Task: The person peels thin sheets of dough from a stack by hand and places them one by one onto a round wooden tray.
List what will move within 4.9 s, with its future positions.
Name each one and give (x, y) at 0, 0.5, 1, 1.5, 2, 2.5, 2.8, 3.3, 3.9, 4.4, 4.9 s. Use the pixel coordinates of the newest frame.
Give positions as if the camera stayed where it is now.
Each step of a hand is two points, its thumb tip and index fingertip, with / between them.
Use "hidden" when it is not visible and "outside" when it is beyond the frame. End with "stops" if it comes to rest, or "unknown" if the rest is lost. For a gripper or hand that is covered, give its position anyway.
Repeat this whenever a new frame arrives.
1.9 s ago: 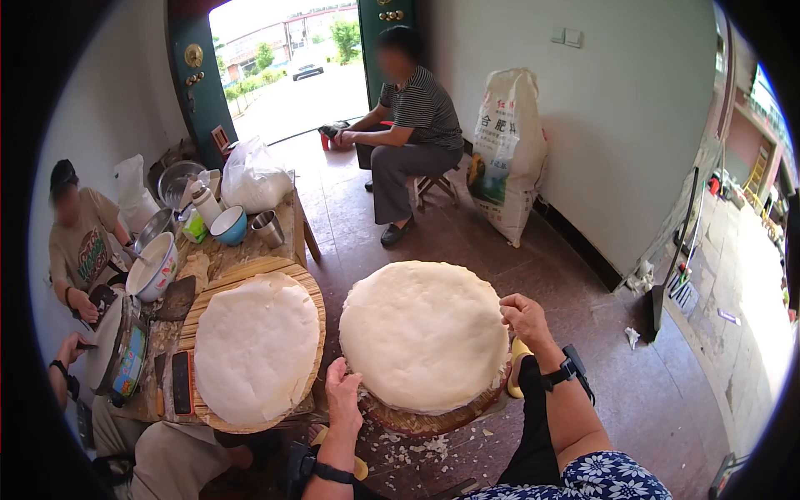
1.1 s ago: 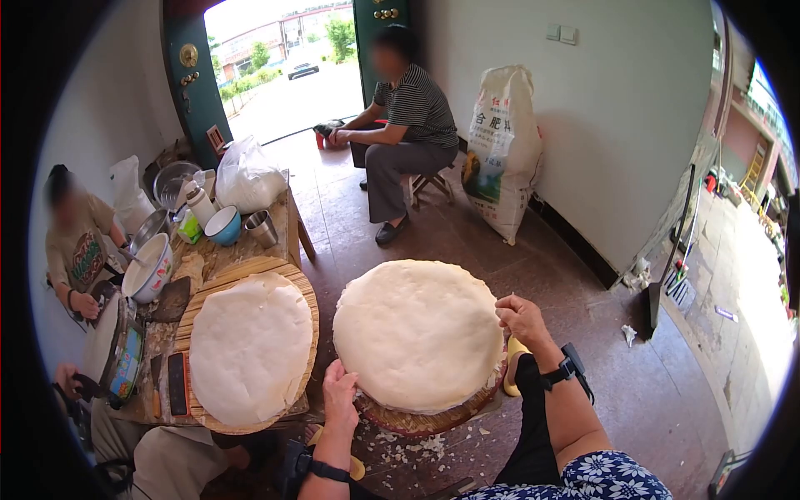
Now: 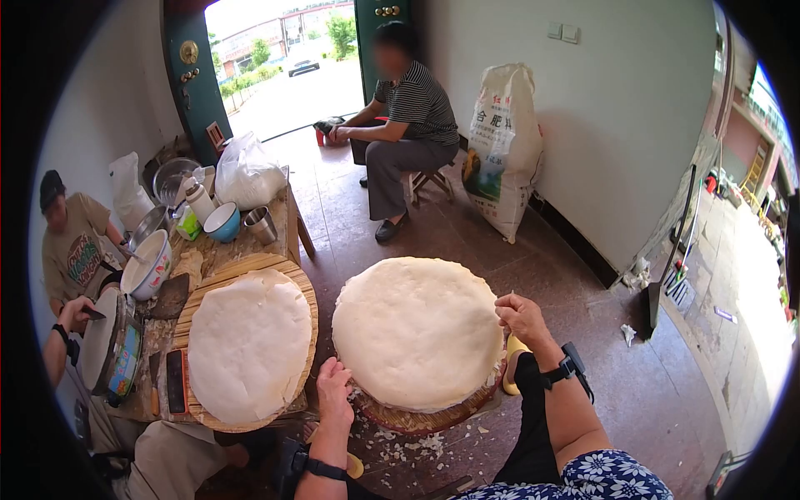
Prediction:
thin round dough sheet: (418, 331) (416, 333) (415, 333) (417, 333) (417, 333) (419, 333) (419, 333) (420, 332) (415, 332) (409, 316) (253, 324)
left hand: (348, 370)/(334, 358) (341, 367)/(330, 356) (337, 366)/(330, 353) (344, 367)/(336, 355) (341, 366)/(336, 352) (342, 365)/(334, 354) (344, 366)/(335, 354) (342, 373)/(331, 361) (337, 369)/(332, 358) (345, 363)/(334, 344) (195, 368)/(187, 354)
right hand: (498, 310)/(496, 307) (498, 310)/(497, 309) (500, 319)/(497, 318) (503, 320)/(501, 321) (503, 314)/(500, 313) (499, 305)/(497, 302) (495, 306)/(487, 301) (500, 295)/(487, 290) (496, 299)/(491, 291) (502, 299)/(499, 289) (342, 301)/(338, 295)

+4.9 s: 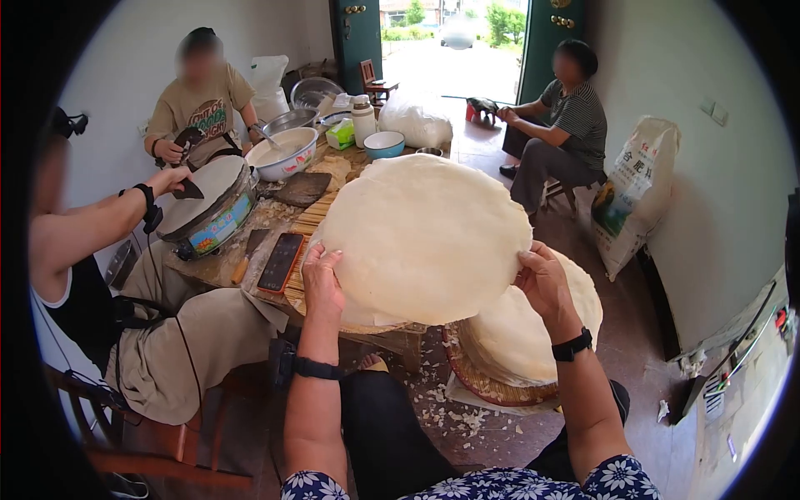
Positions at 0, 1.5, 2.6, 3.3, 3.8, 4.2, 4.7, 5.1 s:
thin round dough sheet: (422, 237) (380, 262) (373, 260) (390, 259) stops
left hand: (338, 252)/(333, 237) (308, 265)/(305, 256) (304, 268)/(296, 258) (489, 304)/(485, 285) (487, 317)/(483, 301) (483, 316)/(473, 297) (482, 317)/(469, 302) (478, 319)/(472, 307)
right hand: (523, 250)/(521, 244) (536, 299)/(533, 294) (598, 306)/(595, 303) (606, 314)/(604, 311) (604, 317)/(602, 315) (603, 320)/(602, 318) stops

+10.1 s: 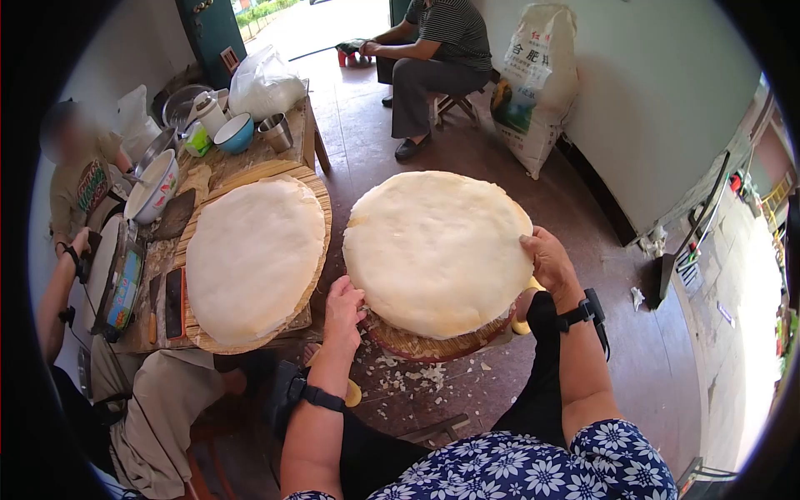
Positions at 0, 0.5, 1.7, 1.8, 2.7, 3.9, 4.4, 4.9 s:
thin round dough sheet: (438, 252) (436, 250) (311, 222) (277, 231) (257, 259) stops
left hand: (362, 291)/(353, 276) (352, 287)/(350, 273) (231, 281)/(221, 257) (208, 285)/(200, 264) (193, 301)/(195, 286) (198, 304)/(182, 293) (293, 295)/(290, 274) (358, 300)/(351, 283)
right hand: (522, 236)/(518, 230) (521, 237)/(517, 230) (417, 202)/(414, 188) (370, 200)/(369, 186) (356, 232)/(358, 216) (499, 245)/(492, 238) (530, 243)/(528, 239) (524, 258)/(522, 254)

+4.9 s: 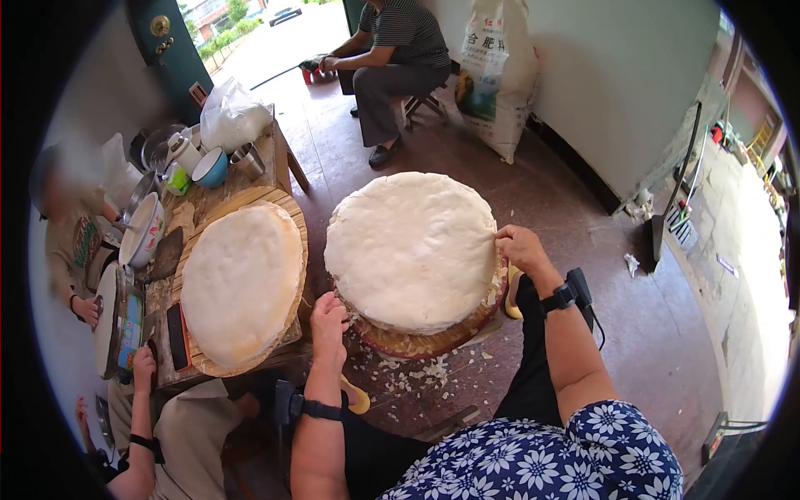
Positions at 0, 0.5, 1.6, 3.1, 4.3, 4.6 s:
thin round dough sheet: (411, 249) (408, 249) (410, 242) (410, 241) (222, 285) (233, 285)
left hand: (342, 307)/(334, 292) (344, 301)/(339, 288) (369, 285)/(369, 267) (369, 280)/(365, 266) (185, 320)/(182, 307) (194, 326)/(190, 314)
right hand: (498, 243)/(497, 240) (495, 241)/(493, 235) (499, 233)/(503, 227) (479, 210)/(484, 211) (274, 253)/(273, 253) (279, 257)/(279, 255)

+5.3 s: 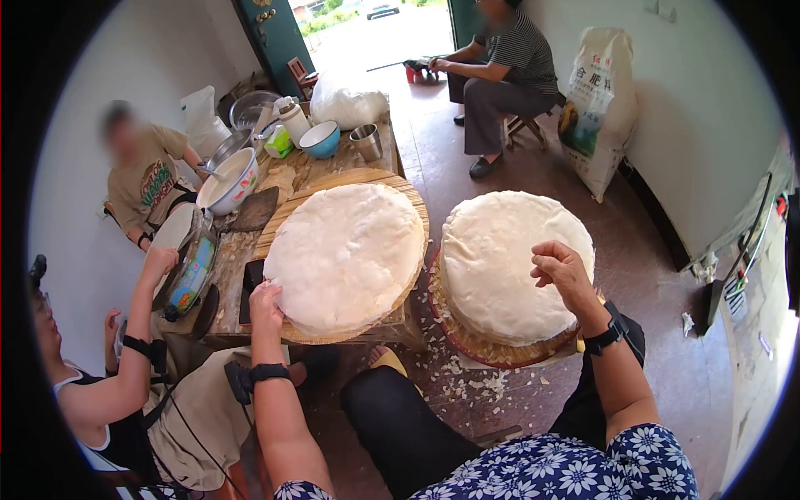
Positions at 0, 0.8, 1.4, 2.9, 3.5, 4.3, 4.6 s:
left hand: (277, 287)/(275, 274) (290, 270)/(273, 257) (417, 244)/(404, 226) (475, 329)/(481, 307) (469, 319)/(470, 301) stops
right hand: (536, 258)/(532, 254) (588, 251)/(583, 247) (600, 251)/(595, 248) (595, 263)/(593, 262) (592, 265)/(590, 264) stops

